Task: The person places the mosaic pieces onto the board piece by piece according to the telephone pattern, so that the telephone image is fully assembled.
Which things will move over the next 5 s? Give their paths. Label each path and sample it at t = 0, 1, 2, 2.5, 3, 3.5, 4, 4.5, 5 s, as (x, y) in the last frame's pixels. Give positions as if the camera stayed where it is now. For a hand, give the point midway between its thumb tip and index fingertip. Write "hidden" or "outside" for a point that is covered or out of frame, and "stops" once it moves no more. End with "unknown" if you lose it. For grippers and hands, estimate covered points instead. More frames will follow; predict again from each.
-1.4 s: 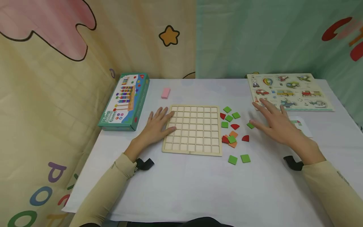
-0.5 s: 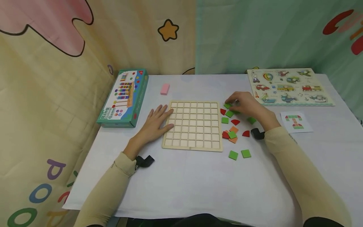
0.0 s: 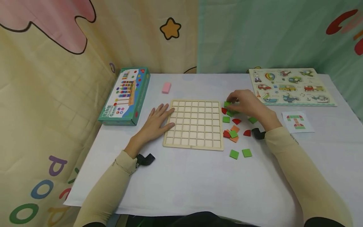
green square tile: (227, 104) (211, 115) stops
green square tile: (237, 111) (237, 111) (237, 111) (238, 110) (236, 108) (233, 105) (217, 107) (204, 108) (204, 109)
right hand: (226, 106) (209, 115) (230, 106) (237, 111) (236, 110) (232, 107) (216, 108) (202, 109) (216, 106)

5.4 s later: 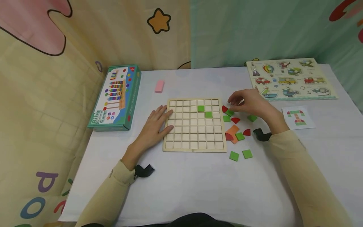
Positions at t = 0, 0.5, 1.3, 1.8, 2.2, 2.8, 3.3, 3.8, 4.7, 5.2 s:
green square tile: (230, 112) (231, 112) (221, 105) (197, 107) (193, 109) stops
red quarter-circle tile: (225, 109) (225, 109) hidden hidden hidden hidden (224, 109) (225, 111) (210, 107) (208, 108)
right hand: (229, 107) (230, 112) (220, 106) (195, 108) (191, 110) (201, 105) (224, 107) (224, 111) (211, 104) (209, 107)

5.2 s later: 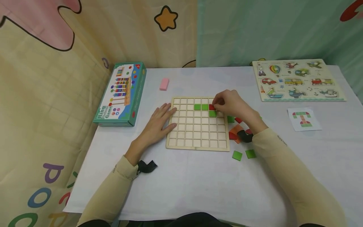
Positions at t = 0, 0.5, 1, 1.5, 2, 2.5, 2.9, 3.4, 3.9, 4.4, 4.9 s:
green square tile: (257, 118) (257, 118) (257, 117) (252, 115) (220, 105) (194, 107) (190, 107) stops
right hand: (214, 106) (234, 106) (255, 113) (254, 115) (221, 106) (194, 108) (189, 108) (197, 106) (225, 107) (237, 120) (237, 122)

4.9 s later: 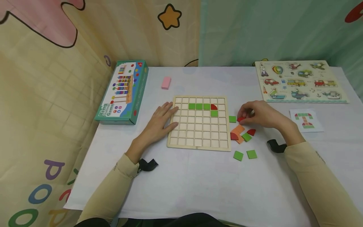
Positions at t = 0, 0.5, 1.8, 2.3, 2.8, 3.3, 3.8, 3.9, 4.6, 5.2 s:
red quarter-circle tile: (241, 119) (231, 108) (185, 107) stops
green square tile: (233, 119) (233, 119) (233, 119) (233, 119) (233, 119) (233, 119) (233, 119) (233, 119) (232, 119) (209, 109)
right hand: (239, 121) (231, 108) (182, 105) (185, 107) (197, 101) (217, 101) (229, 108) (230, 111) (232, 120) (208, 110)

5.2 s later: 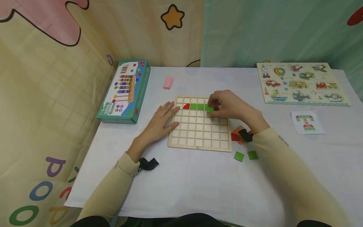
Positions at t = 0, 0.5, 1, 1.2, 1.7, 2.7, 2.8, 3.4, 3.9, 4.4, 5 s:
green square tile: (210, 109) (190, 110) (186, 113) stops
red quarter-circle tile: (253, 133) (253, 133) (253, 133) (253, 133) (253, 133) (253, 133) (253, 133) (252, 133) (254, 132) (224, 125) (207, 127)
right hand: (210, 110) (188, 111) (184, 113) (183, 114) (191, 112) (244, 128) (247, 128) (254, 133) (253, 135) (225, 125) (207, 126)

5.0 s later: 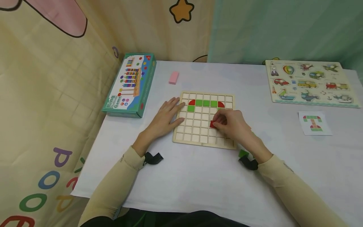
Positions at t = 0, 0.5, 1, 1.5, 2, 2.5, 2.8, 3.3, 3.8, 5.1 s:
red quarter-circle tile: (240, 136) (240, 136) (240, 133) (240, 134) (218, 123) (196, 122) stops
orange square tile: (245, 129) (245, 129) (245, 129) (245, 129) (245, 129) (245, 129) (245, 129) (245, 129) (245, 129) (229, 121)
right hand: (213, 123) (226, 123) (239, 134) (238, 136) (217, 124) (193, 122) (194, 124) (203, 127) (238, 122) (229, 122)

